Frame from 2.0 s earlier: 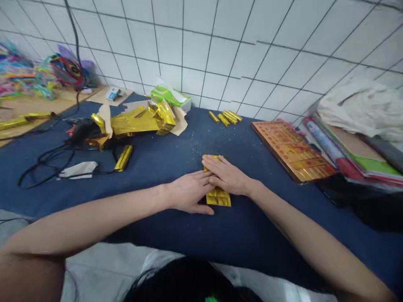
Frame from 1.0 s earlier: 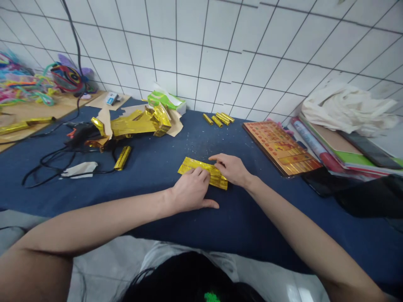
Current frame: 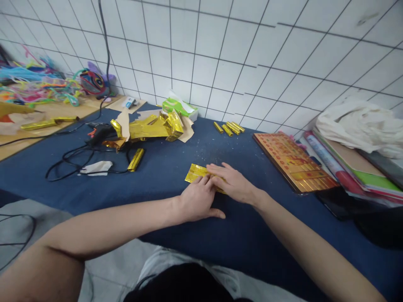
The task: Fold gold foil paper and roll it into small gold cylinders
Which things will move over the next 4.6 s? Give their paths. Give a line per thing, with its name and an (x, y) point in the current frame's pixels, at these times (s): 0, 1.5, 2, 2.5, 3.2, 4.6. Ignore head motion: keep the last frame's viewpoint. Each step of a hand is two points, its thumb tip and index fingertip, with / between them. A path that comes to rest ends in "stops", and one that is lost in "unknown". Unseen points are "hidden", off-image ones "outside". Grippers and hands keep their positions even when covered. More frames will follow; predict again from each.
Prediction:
folded gold foil sheet: (200, 174) (214, 178) (215, 177) (214, 175) (213, 174) (215, 177)
left hand: (226, 219)/(218, 185) (205, 212)/(216, 186) (210, 215)/(216, 185) (208, 204)/(215, 184) (211, 205)/(216, 186) (206, 196)/(210, 199)
right hand: (211, 178)/(203, 171) (225, 197)/(214, 194) (221, 198)/(211, 198) (218, 197)/(209, 196) (217, 193)/(212, 195) (223, 197)/(217, 198)

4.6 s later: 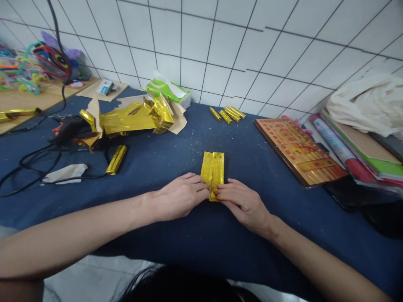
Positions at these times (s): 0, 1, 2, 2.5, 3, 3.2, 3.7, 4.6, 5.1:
left hand: (203, 198)/(207, 200) (202, 203)/(217, 193) (202, 204)/(214, 195) (205, 203)/(214, 197) (207, 208)/(213, 198) (209, 211)/(214, 198) (206, 204)/(214, 197) (208, 187)/(205, 191) (209, 192)/(206, 191)
right hand: (223, 198)/(216, 199) (218, 184)/(215, 167) (219, 186)/(218, 168) (216, 185)/(210, 166) (222, 210)/(214, 205) (225, 200)/(214, 199) (223, 195)/(217, 197) (224, 190)/(223, 186) (223, 191)/(220, 184)

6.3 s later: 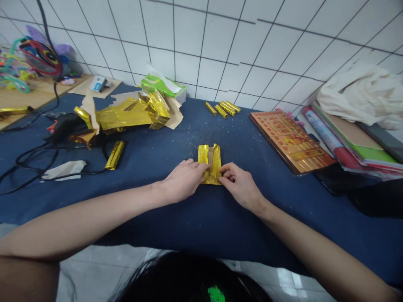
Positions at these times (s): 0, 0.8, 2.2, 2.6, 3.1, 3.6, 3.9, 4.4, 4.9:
folded gold foil sheet: (210, 165) (209, 165) (209, 164) (209, 164) (210, 166) (216, 172) stops
left hand: (201, 177)/(207, 169) (198, 179)/(211, 171) (203, 182)/(203, 179) (207, 213)/(205, 182) (207, 209)/(201, 184) (208, 193)/(208, 176) (208, 195)/(209, 175) (208, 194)/(213, 180) (200, 192)/(210, 179)
right hand: (221, 177)/(220, 174) (225, 177)/(217, 176) (213, 201)/(206, 183) (214, 201)/(208, 183) (212, 207)/(210, 187) (225, 189)/(217, 186) (231, 163)/(231, 166) (228, 165)/(227, 164) (226, 166)/(233, 173)

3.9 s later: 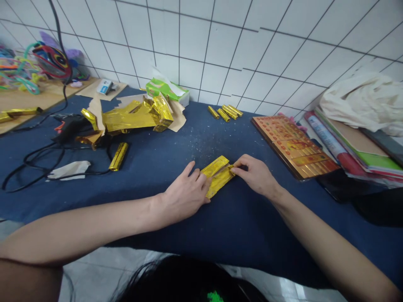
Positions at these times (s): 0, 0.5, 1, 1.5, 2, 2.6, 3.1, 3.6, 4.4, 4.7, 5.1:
folded gold foil sheet: (217, 175) (217, 175) (215, 176) (214, 177) (214, 177) (214, 178) (214, 177) (220, 180) (216, 182) (214, 185) (213, 191)
left hand: (210, 198)/(211, 178) (209, 198)/(214, 183) (201, 195)/(211, 182) (209, 209)/(210, 184) (211, 216)/(211, 183) (209, 221)/(214, 183) (209, 223)/(214, 182) (211, 224)/(216, 185) (206, 169)/(200, 164) (202, 168)/(200, 174) (203, 166)/(201, 176)
right hand: (233, 167)/(233, 170) (229, 168)/(229, 167) (228, 170)/(234, 177) (230, 173)/(236, 180) (226, 182)/(223, 174) (216, 210)/(215, 176) (217, 202)/(212, 176) (202, 174)/(205, 171) (215, 160)/(218, 164) (215, 161)/(215, 165) (216, 162)/(217, 171)

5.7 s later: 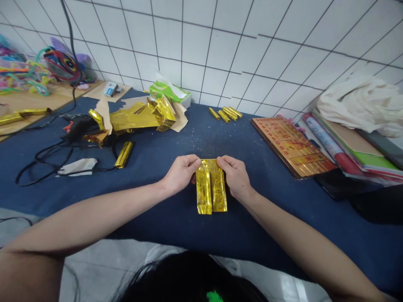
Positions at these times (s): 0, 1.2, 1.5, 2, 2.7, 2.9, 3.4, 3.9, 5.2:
left hand: (205, 161)/(202, 171) (203, 161)/(201, 168) (202, 162)/(201, 166) (197, 162)/(197, 159) (198, 192)/(208, 173) (200, 193)/(209, 175) (198, 193)/(212, 173) (199, 195)/(210, 178) (198, 196)/(212, 182)
right hand: (216, 158)/(218, 169) (216, 158)/(217, 170) (219, 157)/(217, 166) (215, 160)/(215, 162) (218, 180)/(214, 180) (216, 191)/(210, 180) (218, 187)/(210, 180) (217, 195)/(210, 185) (216, 181)/(210, 171)

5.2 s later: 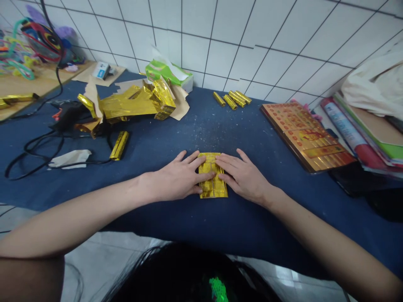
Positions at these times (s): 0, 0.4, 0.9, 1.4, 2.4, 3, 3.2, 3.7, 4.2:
left hand: (200, 190)/(215, 176) (200, 189)/(211, 177) (201, 189)/(215, 176) (202, 198)/(216, 175) (198, 207)/(216, 174) (206, 189)/(209, 178) (207, 183)/(209, 176) (204, 179)/(215, 164) (202, 199)/(219, 179)
right hand: (220, 175)/(213, 164) (212, 171)/(210, 164) (216, 181)/(212, 158) (217, 196)/(213, 161) (219, 193)/(214, 192) (217, 173)/(214, 178) (218, 172)/(214, 176) (219, 170)/(215, 171) (221, 170)/(217, 169)

